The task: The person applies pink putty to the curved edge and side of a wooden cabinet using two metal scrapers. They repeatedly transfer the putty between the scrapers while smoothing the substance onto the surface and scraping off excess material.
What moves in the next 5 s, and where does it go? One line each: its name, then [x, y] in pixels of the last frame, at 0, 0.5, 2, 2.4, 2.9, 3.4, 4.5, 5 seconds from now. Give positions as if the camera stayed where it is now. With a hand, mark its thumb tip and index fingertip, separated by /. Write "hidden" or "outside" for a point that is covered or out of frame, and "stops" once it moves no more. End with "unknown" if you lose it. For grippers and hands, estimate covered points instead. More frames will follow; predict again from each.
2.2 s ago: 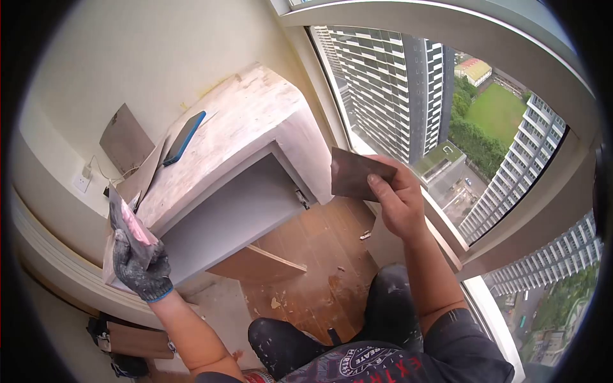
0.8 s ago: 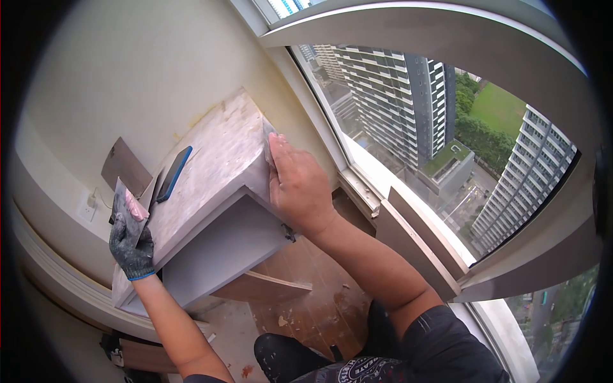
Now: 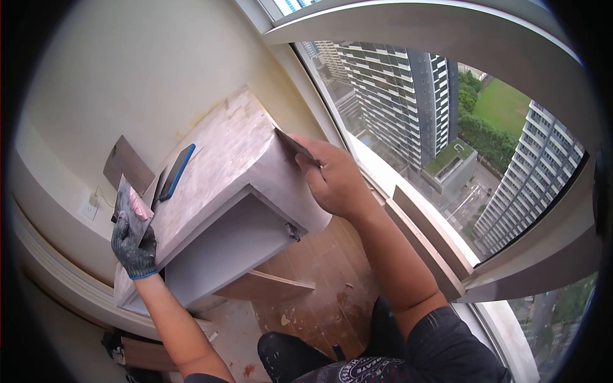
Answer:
plain dark metal scraper: [298, 149] [280, 177] [254, 180] [287, 156] [243, 191] [270, 168] [255, 174] [218, 206]
right hand: [304, 162]/[294, 140] [292, 207]/[285, 170] [262, 205]/[258, 168] [294, 169]/[286, 143] [246, 219]/[245, 184] [273, 198]/[281, 163] [262, 202]/[258, 169] [226, 232]/[217, 201]

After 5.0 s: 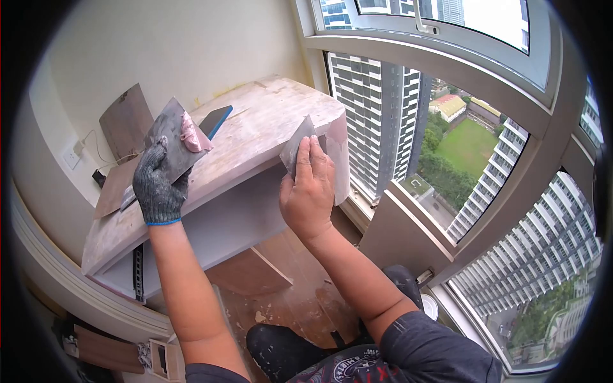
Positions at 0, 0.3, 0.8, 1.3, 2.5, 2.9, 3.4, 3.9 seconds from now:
metal scraper loaded with pink putty: [177, 139] [178, 140] [168, 143] [171, 142] [168, 144] [160, 149] [158, 148] [166, 145]
plain dark metal scraper: [302, 146] [366, 136] [352, 113] [358, 125] [360, 123] [351, 109] [356, 126] [367, 123]
left hand: [157, 146]/[164, 133] [156, 147]/[162, 136] [149, 149]/[154, 139] [161, 139]/[159, 129] [155, 143]/[159, 127] [147, 153]/[151, 138] [145, 153]/[148, 140] [154, 146]/[155, 131]
right hand: [296, 174]/[308, 140] [367, 152]/[364, 137] [360, 117]/[352, 109] [363, 138]/[358, 120] [369, 137]/[364, 119] [361, 116]/[351, 106] [361, 147]/[363, 124] [376, 134]/[370, 121]

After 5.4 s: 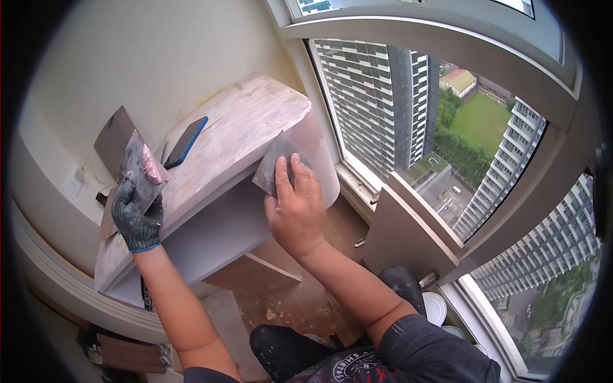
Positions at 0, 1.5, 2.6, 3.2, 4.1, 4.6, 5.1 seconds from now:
metal scraper loaded with pink putty: [143, 170] [282, 309] [158, 218] [140, 175] [127, 186] [119, 191] [127, 184]
plain dark metal scraper: [279, 165] [338, 292] [363, 177] [332, 134] [327, 124] [348, 125] [330, 128]
left hand: [126, 177]/[131, 166] [263, 310]/[282, 293] [133, 225]/[137, 205] [123, 175]/[129, 161] [126, 191]/[117, 175] [123, 200]/[110, 184] [122, 188]/[115, 173]
right hand: [277, 194]/[283, 159] [353, 296]/[338, 299] [373, 183]/[366, 174] [339, 146]/[334, 134] [337, 128]/[332, 126] [357, 132]/[352, 129] [340, 134]/[336, 132]

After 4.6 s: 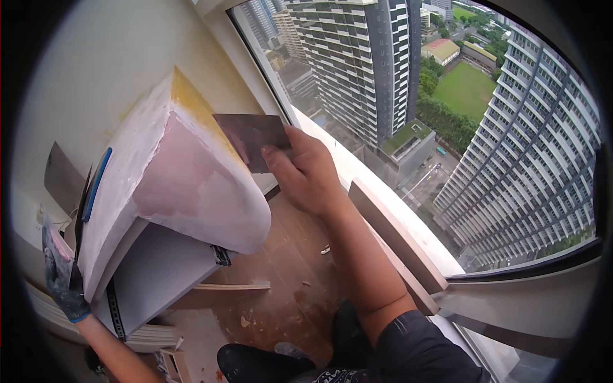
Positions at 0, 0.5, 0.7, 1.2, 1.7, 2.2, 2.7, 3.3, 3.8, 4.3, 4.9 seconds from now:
metal scraper loaded with pink putty: [58, 252] [59, 248] [60, 250] [62, 240] [62, 238] [63, 239] [60, 243] [62, 240] [60, 245] [58, 246] [56, 248]
plain dark metal scraper: [254, 141] [229, 149] [226, 163] [189, 234] [202, 204] [229, 197] [211, 192] [166, 248] [215, 172] [176, 217] [156, 292]
left hand: [62, 260]/[50, 246] [55, 256]/[48, 239] [49, 254]/[49, 235] [49, 253]/[51, 232] [49, 252]/[51, 231] [52, 252]/[54, 233] [48, 254]/[50, 238] [52, 254]/[52, 237] [46, 256]/[50, 238] [45, 258]/[48, 240] [44, 261]/[46, 244]
right hand: [267, 155]/[264, 144] [244, 159]/[242, 151] [238, 184]/[232, 166] [208, 266]/[191, 231] [220, 237]/[208, 197] [243, 226]/[233, 190] [221, 220]/[208, 181] [177, 271]/[163, 239] [220, 202]/[215, 175] [192, 251]/[176, 215] [172, 313]/[154, 288]

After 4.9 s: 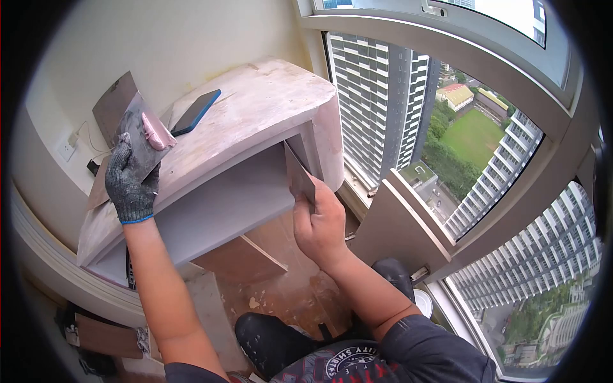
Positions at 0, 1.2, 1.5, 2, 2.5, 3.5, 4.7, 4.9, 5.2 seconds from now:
metal scraper loaded with pink putty: [145, 136] [263, 290] [272, 289] [278, 286] [137, 167] [136, 145] stops
plain dark metal scraper: [300, 175] [348, 265] [331, 286] [315, 274] [358, 158] [345, 139] [349, 136] [353, 140] [340, 141]
left hand: [121, 140]/[128, 129] [241, 293]/[252, 271] [264, 298]/[259, 286] [272, 299]/[273, 289] [149, 187]/[124, 173] [142, 163]/[119, 144] [148, 165]/[125, 145] [127, 159]/[121, 145] [138, 162]/[125, 147]
right hand: [301, 198]/[302, 170] [359, 268]/[355, 263] [334, 279]/[336, 275] [323, 272]/[338, 271] [361, 162]/[362, 148] [345, 141]/[350, 132] [348, 137]/[352, 126] [353, 142]/[356, 131] [339, 145]/[342, 134]

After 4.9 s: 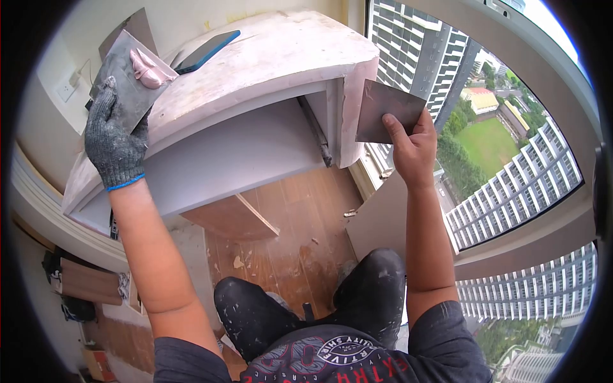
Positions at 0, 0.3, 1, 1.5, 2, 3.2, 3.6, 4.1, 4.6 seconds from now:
metal scraper loaded with pink putty: [133, 80] [133, 79] [134, 80] [134, 79] [135, 79] [134, 81] [133, 80] [139, 90] [327, 174]
plain dark metal scraper: [389, 113] [373, 111] [391, 105] [378, 98] [381, 112] [407, 105] [383, 114] [375, 165] [384, 218]
left hand: [117, 96]/[114, 80] [128, 100]/[116, 82] [122, 96]/[114, 78] [124, 97]/[117, 82] [127, 101]/[115, 82] [136, 101]/[113, 82] [115, 96]/[115, 80] [112, 107]/[118, 91] [318, 181]/[320, 165]
right hand: [389, 115]/[394, 104] [372, 115]/[378, 103] [391, 108]/[397, 98] [378, 100]/[384, 88] [381, 114]/[386, 101] [408, 105]/[414, 97] [383, 114]/[388, 100] [375, 168]/[383, 157] [391, 220]/[392, 210]

